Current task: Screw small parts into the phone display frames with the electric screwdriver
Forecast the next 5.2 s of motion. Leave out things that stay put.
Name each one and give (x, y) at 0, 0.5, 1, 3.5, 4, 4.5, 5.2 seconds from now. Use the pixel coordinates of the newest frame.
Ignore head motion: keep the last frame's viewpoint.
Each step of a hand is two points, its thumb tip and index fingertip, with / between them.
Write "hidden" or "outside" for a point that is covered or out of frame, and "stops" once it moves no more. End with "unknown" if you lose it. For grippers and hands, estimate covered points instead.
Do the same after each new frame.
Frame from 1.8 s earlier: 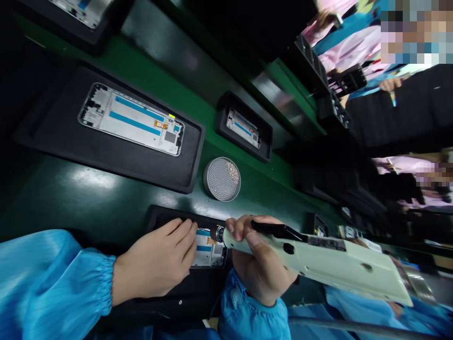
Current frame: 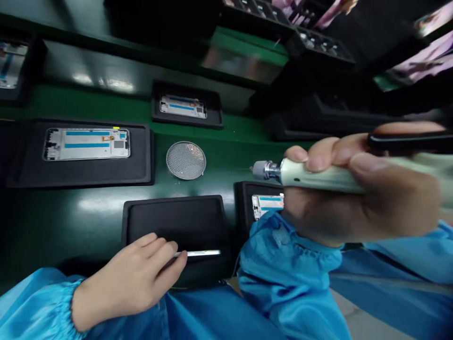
pale green electric screwdriver: (361, 177) (379, 177) (422, 183) hidden outside (230, 139) (219, 139)
phone display frame: (180, 254) (170, 255) (166, 258) (72, 89) stops
phone display frame: (183, 107) (183, 107) (183, 107) (148, 98) (151, 139) (176, 253) (176, 237)
black foam tray: (187, 106) (187, 106) (187, 106) (155, 93) (162, 139) (170, 244) (170, 244)
left hand: (172, 261)/(186, 253) (167, 266)/(184, 259) (169, 270)/(191, 260) (137, 116)/(137, 107) (117, 200)/(132, 192) (176, 267)/(176, 256) (179, 253)/(174, 226)
right hand: (356, 154)/(405, 126) (364, 153)/outside (412, 160)/outside unknown

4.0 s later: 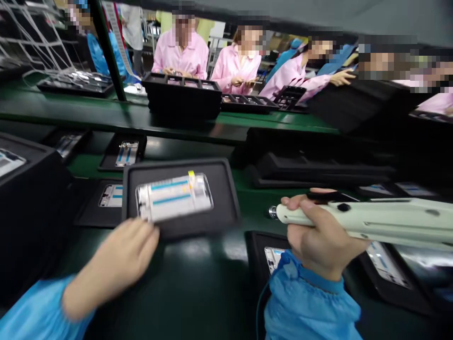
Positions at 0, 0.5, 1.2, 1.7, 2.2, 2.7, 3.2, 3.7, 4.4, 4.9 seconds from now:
pale green electric screwdriver: (368, 219) (226, 201) (218, 201) (217, 240) (206, 241) (203, 243) (202, 244) (248, 228) (283, 236) (294, 237)
phone display frame: (174, 197) (186, 299) (185, 281) (187, 277) (191, 277) (192, 277) (193, 278) (189, 285) (193, 299) (193, 302)
black foam tray: (181, 199) (182, 288) stops
left hand: (149, 240)/(158, 235) (185, 315)/(186, 305) (189, 299)/(186, 271) (187, 295)/(185, 266) (187, 293)/(185, 266) (186, 291)/(186, 265) (190, 292)/(188, 265) (180, 297)/(193, 284) (179, 311)/(194, 303) (179, 312)/(196, 303)
right hand: (302, 199)/(317, 196) (203, 201)/(208, 196) (197, 202)/(201, 198) (202, 241)/(200, 228) (194, 244)/(190, 232) (193, 244)/(189, 232) (188, 244)/(186, 239) (240, 220)/(244, 207) (274, 223)/(275, 215) (276, 228)/(287, 219)

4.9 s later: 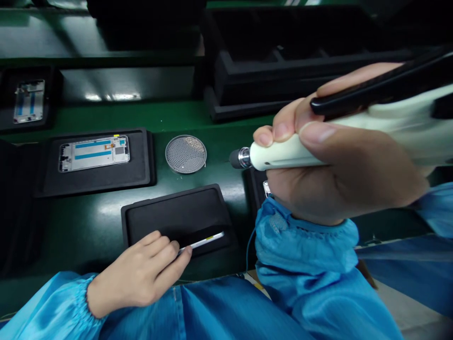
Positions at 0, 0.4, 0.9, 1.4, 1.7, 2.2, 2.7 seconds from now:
pale green electric screwdriver: (350, 132) (370, 128) hidden hidden hidden hidden hidden
phone display frame: (186, 248) (187, 250) (188, 248) (175, 223) (171, 228) (102, 89) (121, 65)
black foam tray: (177, 232) (177, 232) (177, 232) (177, 232) (176, 236) (114, 104) (130, 71)
left hand: (173, 259)/(191, 247) (177, 258)/(197, 245) (179, 256)/(204, 241) (168, 214)/(182, 203) (158, 208)/(165, 205) (103, 95)/(95, 87) (188, 135)/(183, 127)
right hand: (306, 130)/(341, 98) (315, 127)/(354, 95) (325, 122)/(357, 83) (329, 115)/(361, 78) unknown

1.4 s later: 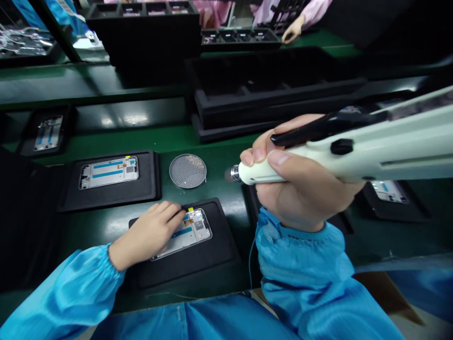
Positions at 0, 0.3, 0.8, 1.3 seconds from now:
pale green electric screwdriver: (347, 156) outside outside hidden
phone display frame: (178, 234) (175, 239) (121, 124) (137, 106)
black foam tray: (184, 244) (180, 248) (129, 133) (143, 110)
left hand: (172, 226)/(185, 216) (164, 220)/(170, 218) (121, 127)/(115, 121) (189, 155)/(185, 148)
right hand: (273, 153)/(282, 135) (313, 127)/(327, 114) (379, 94)/(388, 93) (422, 87)/(438, 80)

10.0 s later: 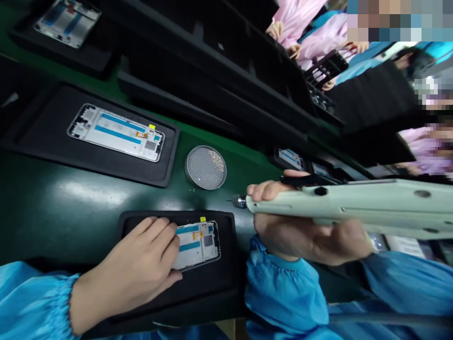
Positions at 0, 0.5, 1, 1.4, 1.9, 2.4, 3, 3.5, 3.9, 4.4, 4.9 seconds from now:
pale green electric screwdriver: (347, 206) (346, 198) (288, 183) (288, 183) (288, 183) (288, 183) (310, 174) (321, 180) (371, 163) (279, 153) (269, 154)
phone display frame: (180, 247) (171, 270) (165, 271) (167, 271) (166, 272) (167, 272) (162, 273) (160, 273) (165, 273) (164, 265) (164, 265)
thin metal strip: hidden hidden hidden (187, 240) (198, 230) (194, 229) stops
left hand: (181, 262)/(179, 240) (146, 259)/(166, 254) (138, 259)/(156, 257) (140, 259)/(156, 257) (137, 263)/(155, 257) (138, 264)/(154, 259) (141, 259)/(155, 255) (168, 222)/(169, 229) (172, 271)/(173, 251) (159, 264)/(167, 254) (160, 264)/(169, 253)
right hand: (333, 203)/(284, 179) (295, 196)/(325, 192) (198, 254)/(193, 253) (203, 247)/(197, 247) (209, 240)/(206, 241) (218, 240)/(220, 234) (262, 188)/(272, 176) (281, 185)/(290, 173) (433, 178)/(325, 131) (236, 145)/(238, 136) (228, 149)/(232, 145)

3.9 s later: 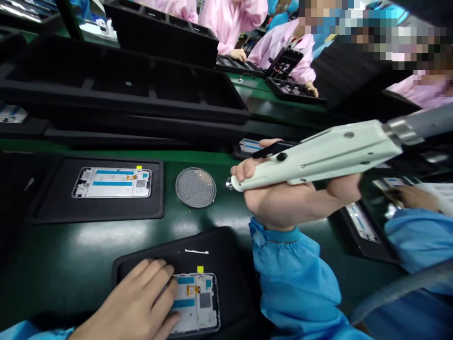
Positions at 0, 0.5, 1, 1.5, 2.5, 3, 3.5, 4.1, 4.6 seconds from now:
pale green electric screwdriver: (315, 159) (243, 167) (237, 169) (341, 218) (269, 196) stops
thin metal strip: (197, 252) (197, 252) (197, 252) (199, 253) (195, 306) (191, 320) hidden hidden hidden
left hand: (179, 302)/(180, 281) (171, 297)/(178, 284) (172, 297)/(180, 282) (189, 250)/(188, 254) (178, 318)/(183, 302) outside/(184, 318) (168, 299)/(175, 281) (175, 299)/(181, 274) (180, 306)/(185, 276)
right hand: (352, 166)/(264, 146) (204, 171)/(205, 163) (201, 175)/(204, 170) (268, 208)/(273, 195) (211, 315)/(203, 307) (208, 320)/(198, 323) (210, 287)/(198, 282) (202, 270)/(204, 280) (231, 232)/(257, 208)

